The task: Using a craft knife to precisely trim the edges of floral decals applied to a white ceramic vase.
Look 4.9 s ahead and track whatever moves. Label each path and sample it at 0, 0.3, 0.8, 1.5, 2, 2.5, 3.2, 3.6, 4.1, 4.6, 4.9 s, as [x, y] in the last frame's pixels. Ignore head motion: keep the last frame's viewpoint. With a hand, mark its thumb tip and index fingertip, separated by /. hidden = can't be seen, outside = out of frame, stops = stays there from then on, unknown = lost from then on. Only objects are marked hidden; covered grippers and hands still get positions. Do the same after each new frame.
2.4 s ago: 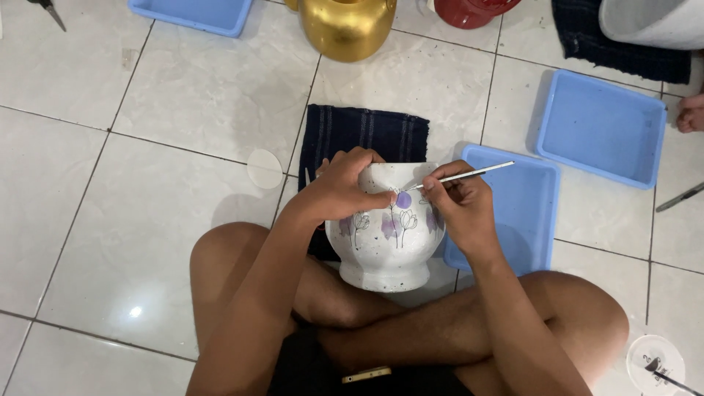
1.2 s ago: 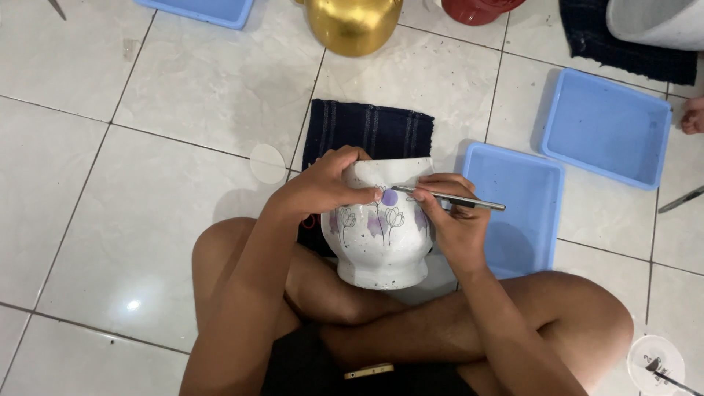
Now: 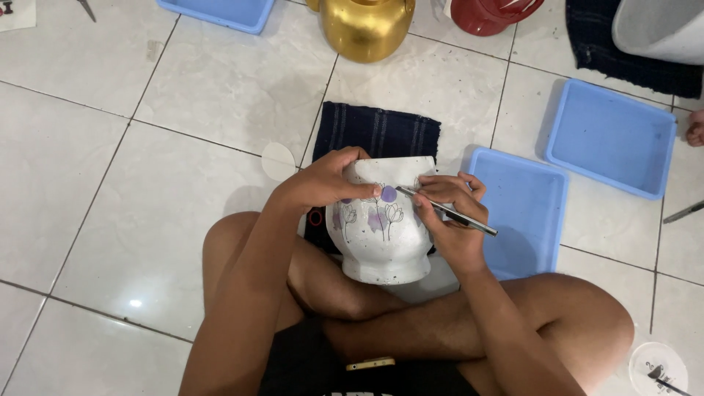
white ceramic vase with purple flower decals: [383, 221] [385, 222] [389, 225] [391, 223] [397, 224] [398, 224] [398, 224] [392, 222] stops
silver and black craft knife: [447, 210] [445, 217] [438, 236] [439, 240] [439, 243] [437, 243] [429, 246] [489, 237] [459, 229] [444, 237] [438, 238]
left hand: [380, 197]/[374, 180] [377, 184]/[372, 179] [401, 192]/[375, 173] [412, 195]/[377, 170] [420, 194]/[381, 175] [429, 193]/[385, 171] [428, 194]/[385, 173] [404, 194]/[369, 176] [390, 198]/[375, 171] [399, 194]/[383, 167] [395, 193]/[379, 167]
right hand: [413, 194]/[420, 199] [412, 198]/[418, 204] [414, 205]/[423, 215] [423, 209]/[431, 220] [426, 213]/[434, 223] [428, 215]/[434, 223] [423, 218]/[428, 226] [488, 202]/[488, 209] [435, 208]/[436, 201] [423, 219]/[424, 210] [418, 217]/[415, 211]

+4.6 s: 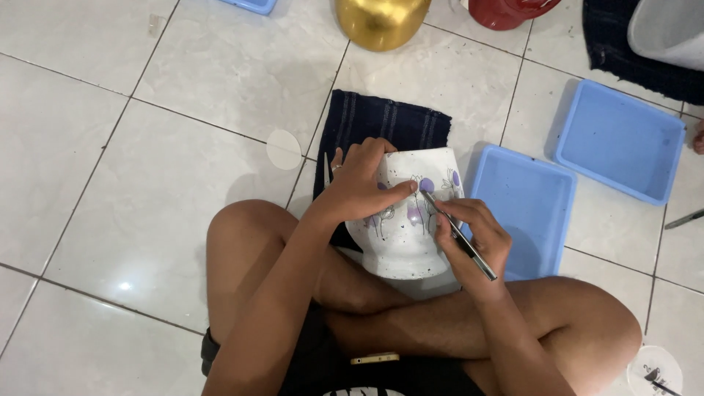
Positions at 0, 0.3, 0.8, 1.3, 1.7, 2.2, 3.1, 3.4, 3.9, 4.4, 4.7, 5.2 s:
white ceramic vase with purple flower decals: [405, 215] [403, 213] [400, 205] [397, 208] [397, 206] [398, 200] [397, 197] [396, 197] [396, 200] [396, 202] [397, 205] [404, 220]
silver and black craft knife: [459, 235] [452, 236] [447, 222] [453, 221] [461, 209] [466, 189] [466, 173] [467, 170] [467, 168] [470, 168] [474, 168] [483, 238]
left hand: [412, 189]/[396, 160] [408, 188]/[392, 160] [403, 179]/[387, 154] [404, 184]/[392, 156] [402, 180]/[388, 155] [400, 168]/[391, 150] [397, 168]/[390, 148] [396, 170]/[388, 151] [394, 170]/[387, 150] [396, 173]/[388, 153] [396, 178]/[389, 156] [412, 197]/[389, 169]
right hand: [438, 216]/[439, 207] [433, 214]/[431, 207] [424, 201]/[423, 200] [428, 207]/[426, 203] [431, 201]/[426, 194] [436, 187]/[431, 181] [437, 181]/[432, 172] [438, 181]/[433, 172] [439, 183]/[432, 173] [442, 185]/[435, 178] [444, 186]/[437, 180] [449, 216]/[449, 202]

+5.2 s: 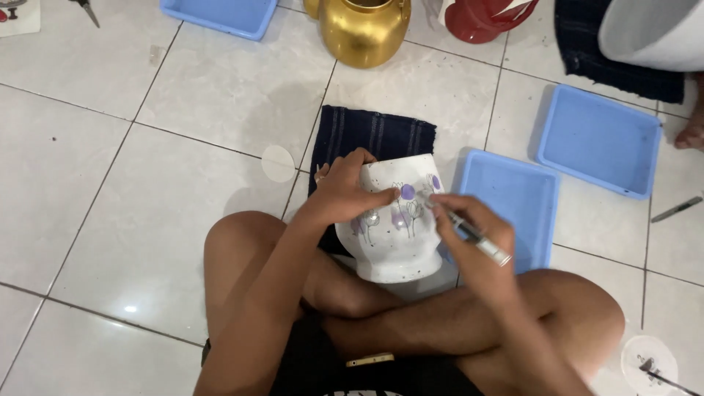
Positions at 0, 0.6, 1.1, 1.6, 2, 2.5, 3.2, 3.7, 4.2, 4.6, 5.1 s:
silver and black craft knife: [465, 230] [433, 242] [433, 240] [419, 236] [413, 244] [423, 247] [434, 245] [436, 244] [442, 240] [455, 235] [467, 210]
left hand: [398, 196]/[377, 172] [411, 193]/[383, 170] [413, 192]/[383, 169] [411, 190]/[382, 168] [410, 190]/[382, 168] [411, 191]/[381, 168] [405, 194]/[379, 171] [405, 192]/[379, 172] [402, 192]/[376, 173] [396, 195]/[374, 176] [402, 201]/[384, 173]
right hand: [432, 212]/[432, 199] [423, 227]/[423, 208] [421, 224]/[423, 209] [410, 220]/[413, 210] [407, 228]/[410, 218] [413, 231]/[413, 218] [419, 230]/[419, 215] [420, 230]/[419, 217] [424, 228]/[422, 211] [435, 221]/[437, 206] [433, 203]/[436, 196]

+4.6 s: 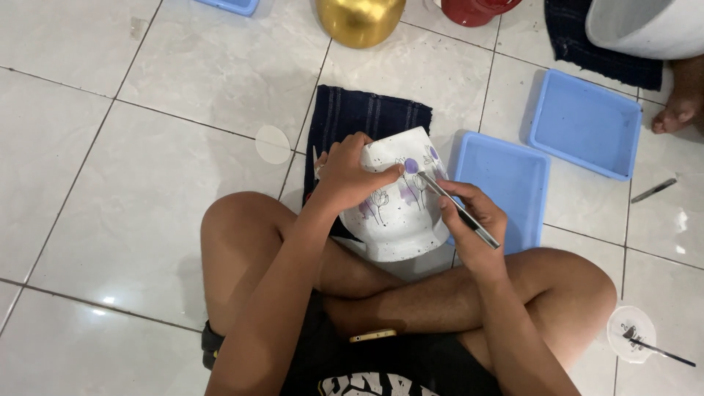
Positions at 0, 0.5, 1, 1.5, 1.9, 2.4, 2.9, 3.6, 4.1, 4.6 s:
silver and black craft knife: [460, 211] [472, 187] [471, 184] [470, 182] [469, 179] [467, 173] [464, 166] [463, 167] [467, 174] [469, 185]
left hand: [401, 173]/[376, 155] [408, 178]/[388, 151] [406, 177]/[389, 153] [404, 175]/[387, 152] [405, 175]/[388, 151] [401, 173]/[386, 151] [406, 173]/[390, 151] [404, 188]/[389, 149] stops
right hand: [441, 198]/[443, 183] [438, 180]/[440, 173] [439, 179]/[440, 181] [438, 179]/[440, 180] [437, 179]/[438, 179] [434, 178]/[434, 175] [434, 179]/[436, 170] [431, 177]/[438, 172] [437, 177]/[444, 175] [439, 179]/[446, 183]

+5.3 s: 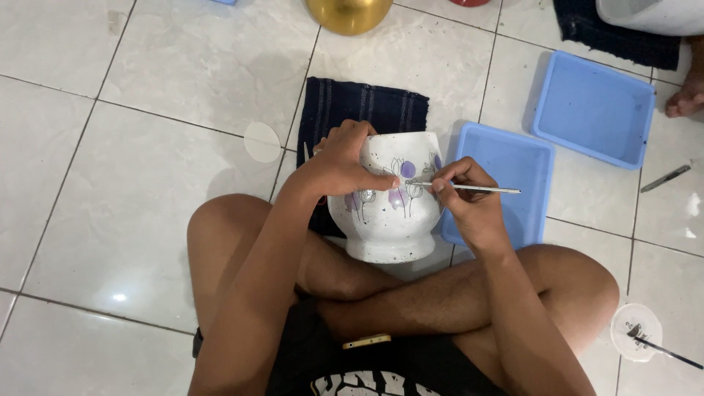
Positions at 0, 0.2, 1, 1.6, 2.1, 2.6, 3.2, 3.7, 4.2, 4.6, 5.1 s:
silver and black craft knife: [463, 187] [464, 186] [486, 126] [459, 133] [453, 137] [449, 144] [445, 145] [449, 145] [455, 160] [459, 162] [496, 160]
left hand: [393, 188]/[377, 146] [393, 188]/[377, 146] [393, 189]/[378, 145] [393, 184]/[381, 141] [394, 191]/[384, 144] [393, 191]/[386, 146] [393, 193]/[385, 145] [391, 192]/[382, 146] [389, 193]/[380, 146] [386, 193]/[379, 148] [373, 192]/[364, 151]
right hand: [434, 180]/[444, 183] [434, 179]/[442, 182] [463, 125]/[456, 134] [425, 145]/[435, 148] [419, 152]/[433, 153] [414, 157]/[427, 160] [415, 163]/[427, 163] [416, 156]/[427, 159] [420, 157]/[432, 168] [428, 156]/[438, 169] [468, 141]/[477, 151]

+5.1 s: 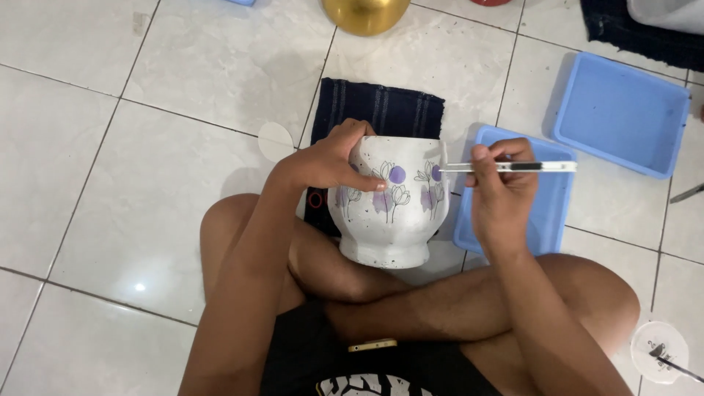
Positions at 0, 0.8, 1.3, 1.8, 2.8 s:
white ceramic vase with purple flower decals: [389, 201] [388, 202] [387, 203] [388, 217] [389, 217]
silver and black craft knife: [508, 167] [440, 224] [433, 229] [430, 243] [430, 242]
left hand: [381, 196]/[373, 153] [383, 195]/[374, 154] [382, 194]/[375, 151] [381, 195]/[388, 144] [394, 170]/[386, 145]
right hand: [480, 146]/[489, 157] [417, 208]/[415, 199] [410, 208]/[410, 205] [411, 223]/[409, 225] [414, 225]/[414, 212]

